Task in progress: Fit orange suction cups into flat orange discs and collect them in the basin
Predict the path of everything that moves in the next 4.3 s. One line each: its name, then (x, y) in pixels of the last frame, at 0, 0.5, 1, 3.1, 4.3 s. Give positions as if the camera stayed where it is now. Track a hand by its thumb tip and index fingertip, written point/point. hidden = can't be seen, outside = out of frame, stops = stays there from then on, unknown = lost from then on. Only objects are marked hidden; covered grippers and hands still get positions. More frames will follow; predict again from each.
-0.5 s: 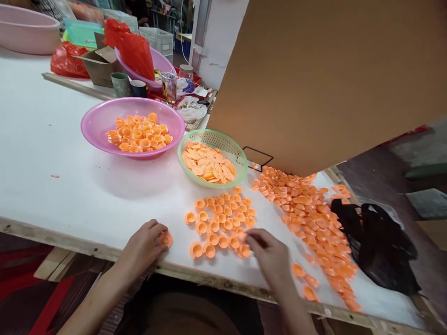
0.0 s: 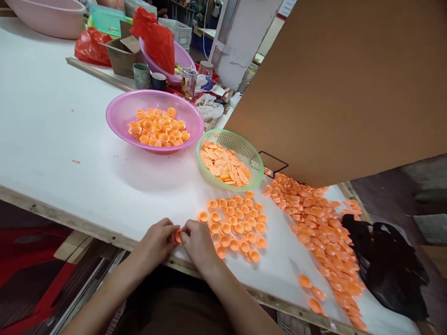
batch of assembled orange suction cups: (243, 210) (243, 210) (243, 210) (243, 210) (236, 222)
flat orange disc: (177, 237) (174, 233) (188, 240) hidden hidden
left hand: (176, 237)/(182, 234) (177, 232)/(171, 240) (200, 258)/(198, 217) unknown
right hand: (185, 232)/(182, 237) (183, 232)/(181, 236) (242, 253)/(250, 233) (279, 199)/(286, 184) (239, 228)/(245, 207)

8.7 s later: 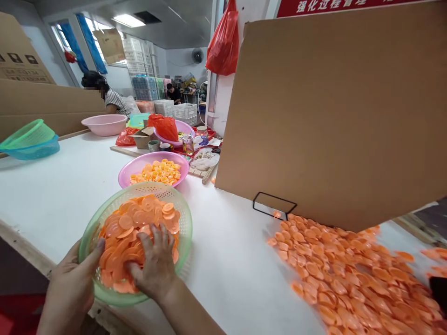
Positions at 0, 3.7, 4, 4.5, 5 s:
green plastic colander basket: (136, 242) hidden (221, 211) (242, 205) (238, 207)
pile of flat orange discs: (136, 244) (176, 285) (176, 285) (176, 285) (172, 267)
right hand: (128, 265)/(139, 234) (188, 249)/(187, 231) (241, 284)/(233, 269) (312, 289)/(311, 275) (288, 311)/(291, 289)

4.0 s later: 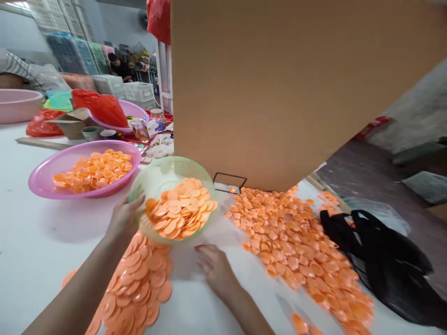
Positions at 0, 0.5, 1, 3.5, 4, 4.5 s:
green plastic colander basket: (173, 199) (199, 189) (194, 193) stops
pile of flat orange discs: (133, 284) (133, 284) (127, 270) (159, 264) (148, 286) (132, 289)
left hand: (150, 197)/(148, 188) (178, 168)/(178, 175) (158, 278)/(158, 248) (168, 174)/(163, 176) (179, 267)/(184, 257) (164, 323)/(171, 267)
right hand: (201, 261)/(194, 250) (257, 245)/(256, 234) (241, 268)/(243, 250) unknown

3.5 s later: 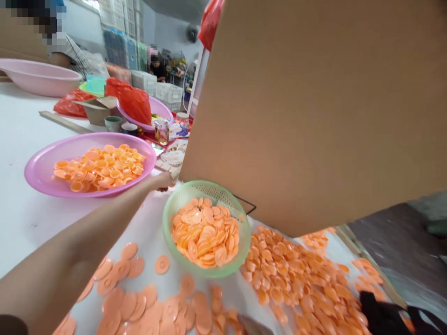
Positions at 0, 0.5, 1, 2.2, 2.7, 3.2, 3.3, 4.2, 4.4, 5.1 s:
pile of flat orange discs: (140, 305) outside outside (77, 318) stops
flat orange disc: hidden hidden hidden (214, 308) outside outside outside outside outside outside
left hand: (177, 185)/(171, 186) (165, 334)/(175, 315) outside/(155, 328) (169, 317)/(177, 317) (184, 321)/(187, 330) outside outside outside outside outside

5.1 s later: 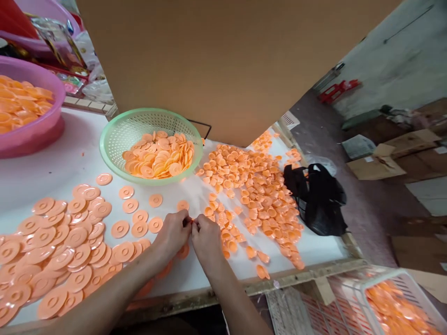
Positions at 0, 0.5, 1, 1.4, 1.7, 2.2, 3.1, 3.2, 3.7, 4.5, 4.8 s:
flat orange disc: (189, 222) (192, 241) (193, 240) (193, 240) (193, 240) hidden hidden hidden hidden hidden hidden
orange suction cup: (191, 221) (193, 240) (193, 239) (193, 239) (193, 239) hidden hidden hidden hidden hidden hidden
flat orange disc: (183, 207) (183, 207) (180, 208) (183, 206) (198, 214) hidden hidden hidden hidden (182, 211) (182, 211)
orange suction cup: hidden (203, 209) (183, 206) (185, 204) (198, 213) hidden hidden hidden hidden (182, 210) (182, 210)
flat orange disc: hidden hidden hidden hidden hidden (167, 227) (156, 225) (153, 225) (162, 219) (176, 252) (176, 252)
orange suction cup: hidden hidden hidden hidden hidden (169, 226) (160, 224) (158, 223) (163, 218) (176, 251) (176, 251)
left hand: (188, 223)/(190, 227) (182, 230)/(183, 239) (175, 208)/(180, 212) (179, 205)/(177, 212) (189, 207)/(191, 215) (171, 226)/(174, 224) (169, 224)/(173, 227) (170, 225)/(175, 226) (172, 223)/(172, 227) (172, 253)/(177, 251) (173, 247)/(179, 246)
right hand: (197, 224)/(193, 229) (206, 206)/(202, 208) (190, 206)/(187, 207) (188, 206)/(185, 208) (220, 199)/(218, 197) (184, 220)/(178, 221) (183, 223)/(179, 225) (183, 223)/(179, 225) (181, 220)/(176, 225) (189, 260)/(183, 263) (183, 258)/(179, 261)

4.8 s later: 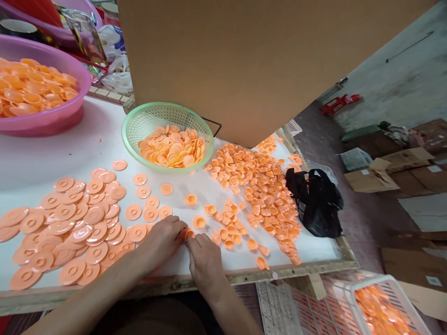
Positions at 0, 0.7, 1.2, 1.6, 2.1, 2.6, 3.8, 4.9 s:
flat orange disc: (166, 189) (166, 189) (168, 190) (181, 214) (179, 240) (194, 246) (203, 217) (203, 217)
orange suction cup: hidden hidden (216, 244) (218, 238) (203, 237) (199, 247) (204, 216) (204, 216)
orange suction cup: hidden hidden hidden hidden hidden hidden (219, 216) (201, 242)
left hand: (182, 232)/(187, 232) (183, 226)/(179, 233) (172, 194)/(174, 190) (176, 218)/(185, 211) (176, 242)/(185, 237) (190, 244)/(190, 247) (191, 220)/(195, 219) (194, 242)/(193, 241)
right hand: (192, 242)/(187, 245) (190, 237)/(185, 240) (212, 243)/(212, 238) (218, 247)/(212, 237) (206, 235)/(197, 229) (203, 244)/(203, 250) (219, 217)/(218, 211) (203, 238)/(201, 241)

